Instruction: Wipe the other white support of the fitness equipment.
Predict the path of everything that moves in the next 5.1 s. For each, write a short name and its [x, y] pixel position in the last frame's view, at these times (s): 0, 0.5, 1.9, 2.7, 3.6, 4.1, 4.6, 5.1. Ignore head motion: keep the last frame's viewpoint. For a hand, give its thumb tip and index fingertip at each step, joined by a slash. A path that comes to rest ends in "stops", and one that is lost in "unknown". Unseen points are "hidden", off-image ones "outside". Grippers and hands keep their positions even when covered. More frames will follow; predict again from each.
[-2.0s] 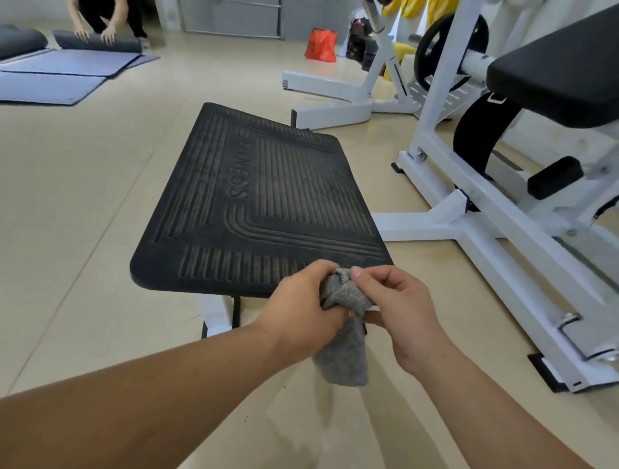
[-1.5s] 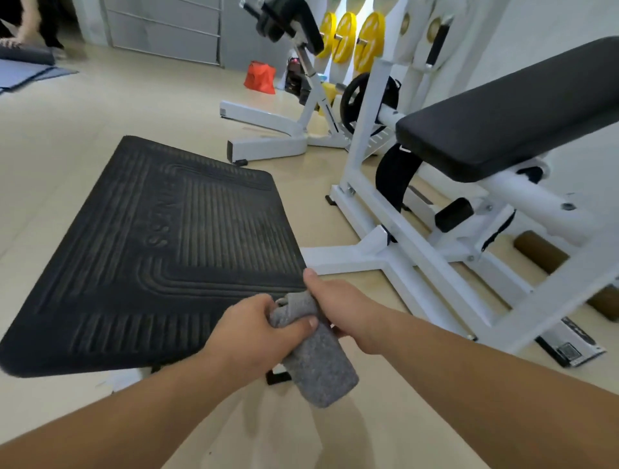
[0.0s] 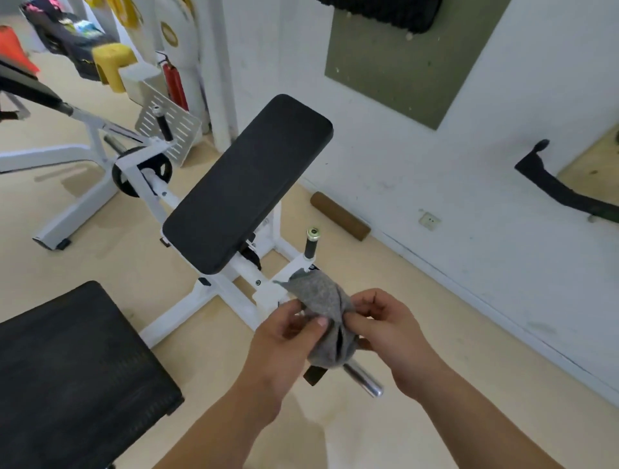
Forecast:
gray cleaning cloth: [325, 317] [457, 274] [381, 212] [331, 251] [310, 290] [292, 284] [284, 293] [281, 285]
left hand: [325, 323]/[325, 306] [451, 269]/[438, 283] [380, 218]/[367, 219] [325, 251]/[324, 254] [312, 302]/[309, 301] [311, 307]/[301, 316] [309, 312]/[297, 320] [311, 313]/[300, 321]
right hand: [347, 320]/[344, 311] [469, 259]/[468, 271] [378, 204]/[382, 198] [320, 246]/[320, 249] [303, 286]/[299, 282] [302, 298]/[289, 304] [291, 296]/[273, 294] [286, 291]/[276, 296]

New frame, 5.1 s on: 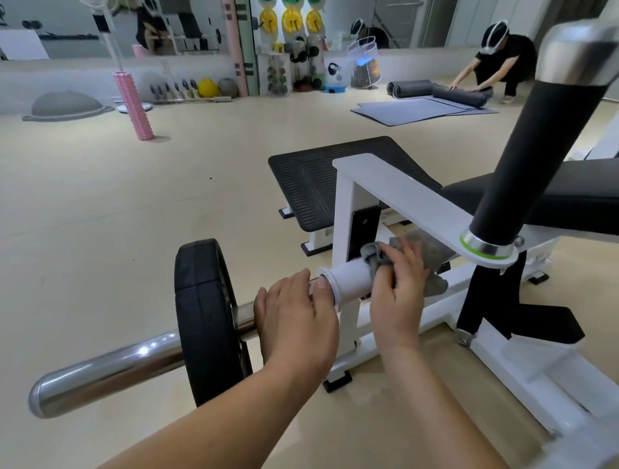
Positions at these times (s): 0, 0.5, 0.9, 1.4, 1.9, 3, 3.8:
gray cleaning cloth: [404, 259] [385, 266] [389, 268] [398, 271] [413, 267] [412, 260] [445, 253]
left hand: [313, 277]/[307, 264] [316, 281]/[314, 269] [321, 282]/[314, 270] [316, 283]/[313, 267] [336, 293]/[319, 267] [360, 285]/[341, 248] [394, 274]/[391, 247]
right hand: [389, 267]/[379, 245] [348, 277]/[345, 249] [358, 274]/[369, 257] [338, 279]/[357, 249] [369, 278]/[388, 247] [396, 265]/[443, 235] [426, 252]/[463, 243]

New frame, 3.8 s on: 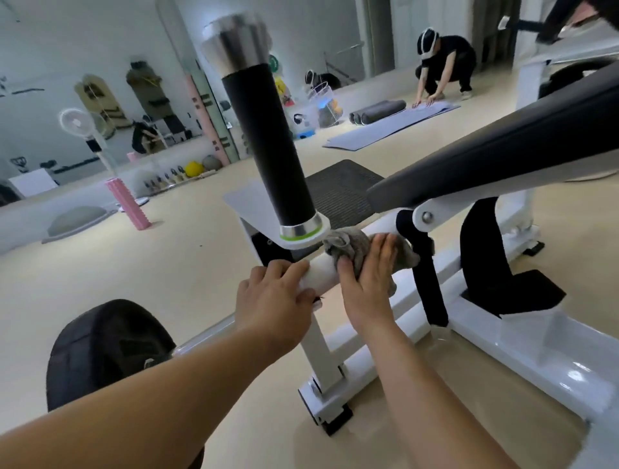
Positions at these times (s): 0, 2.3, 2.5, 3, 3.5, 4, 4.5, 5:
gray cleaning cloth: [366, 250] [340, 343] [343, 344] [340, 347] [339, 341] [341, 340] [327, 393] [335, 327]
left hand: [310, 284]/[307, 258] [285, 353]/[280, 337] [290, 356]/[280, 341] [279, 339]/[289, 347] [292, 346]/[306, 352] [304, 344]/[320, 354] [318, 368]/[330, 381] [298, 361]/[326, 346]
right hand: [342, 254]/[384, 234] [322, 317]/[316, 306] [321, 315]/[333, 302] [303, 340]/[309, 330] [305, 326]/[328, 310] [319, 344]/[316, 329] [337, 353]/[331, 356] [364, 363]/[355, 367]

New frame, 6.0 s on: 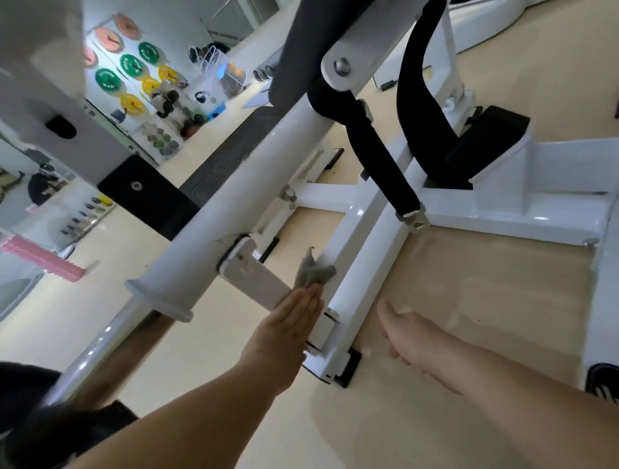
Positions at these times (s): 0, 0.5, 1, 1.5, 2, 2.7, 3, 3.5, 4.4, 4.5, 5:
gray cleaning cloth: [312, 275] [338, 285] [343, 287] [332, 312] [356, 273] [353, 263] [366, 251] [391, 210] [370, 229] [349, 216] [379, 306]
black strap with metal buckle tongue: [372, 155] [372, 155] [372, 155] [374, 159] [369, 160] [389, 150] [390, 149] [392, 131] [386, 147] [383, 152] [384, 164]
left hand: [312, 344]/[319, 295] [347, 353]/[340, 299] [315, 354]/[339, 315] [345, 299]/[325, 260] [361, 273]/[334, 231] [362, 265]/[336, 228] [361, 239]/[341, 216] [387, 193]/[374, 171] [368, 231]/[355, 196] [378, 247]/[366, 208] [379, 297]/[360, 276]
right hand: [382, 299]/[385, 330] [379, 280]/[371, 323] [379, 291]/[370, 333] [407, 231]/[406, 212] [406, 206]/[399, 207] [442, 189]/[439, 202] [447, 182]/[446, 193] [463, 148]/[464, 166] [440, 180]/[444, 203] [435, 190]/[439, 214] [435, 208]/[438, 232]

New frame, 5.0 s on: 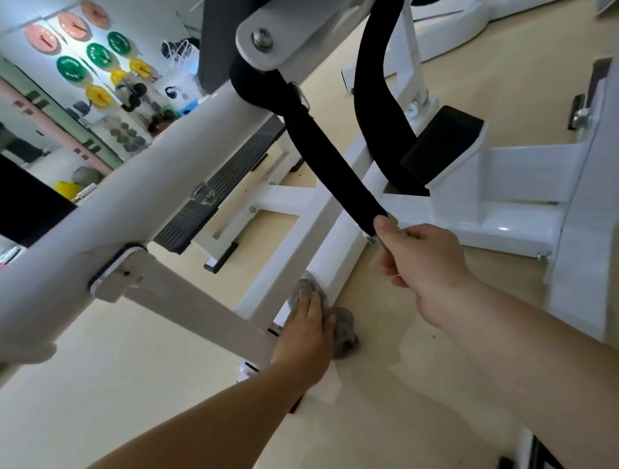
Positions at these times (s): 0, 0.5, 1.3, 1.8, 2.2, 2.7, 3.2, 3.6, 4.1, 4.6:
gray cleaning cloth: [329, 322] [342, 313] [365, 271] [376, 256] [379, 245] [327, 304] [385, 353] [447, 274] [398, 222] [383, 161]
black strap with metal buckle tongue: [327, 164] [327, 157] [325, 139] [327, 140] [326, 143] [322, 160] [316, 174] [302, 164] stops
left hand: [328, 312]/[311, 288] [333, 292]/[304, 267] [357, 251]/[336, 228] [366, 238]/[348, 213] [370, 232]/[360, 201] [326, 313]/[312, 276] [382, 333]/[376, 336] [433, 247]/[433, 241] [380, 209]/[375, 211] [372, 161]/[380, 154]
right hand: [381, 216]/[385, 243] [393, 206]/[394, 223] [404, 173]/[409, 191] [413, 173]/[416, 190] [408, 182]/[412, 202] [372, 220]/[373, 246] [375, 254]/[365, 271] [469, 223]/[435, 255] [486, 207]/[468, 219] [479, 141]/[490, 114]

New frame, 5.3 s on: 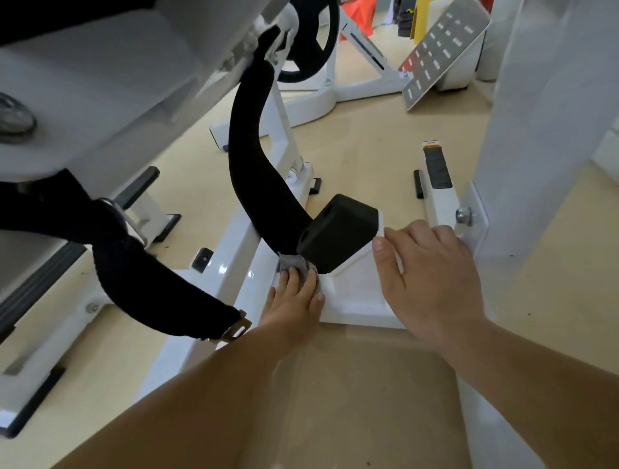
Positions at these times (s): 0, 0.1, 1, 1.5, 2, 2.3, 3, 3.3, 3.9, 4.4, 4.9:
gray cleaning cloth: [293, 267] [291, 263] [282, 270] [284, 285] [294, 315] [285, 317] [299, 324] [365, 326] [376, 277] [382, 275] [441, 309]
left hand: [316, 289]/[307, 266] [307, 285]/[297, 263] [307, 289]/[287, 273] [314, 299]/[284, 289] [352, 317]/[323, 316] [338, 314]/[314, 313] [331, 314]/[301, 307] [397, 315]/[381, 311] [393, 274]/[347, 263] [404, 268]/[359, 266] [439, 310]/[432, 294]
right hand: [386, 236]/[386, 244] [386, 236]/[388, 244] [386, 235]/[388, 244] [387, 237]/[390, 238] [390, 240]/[394, 239] [390, 242]/[394, 239] [392, 250]/[387, 234] [399, 251]/[385, 228] [517, 291]/[498, 258] [507, 286]/[510, 218] [521, 289]/[511, 221]

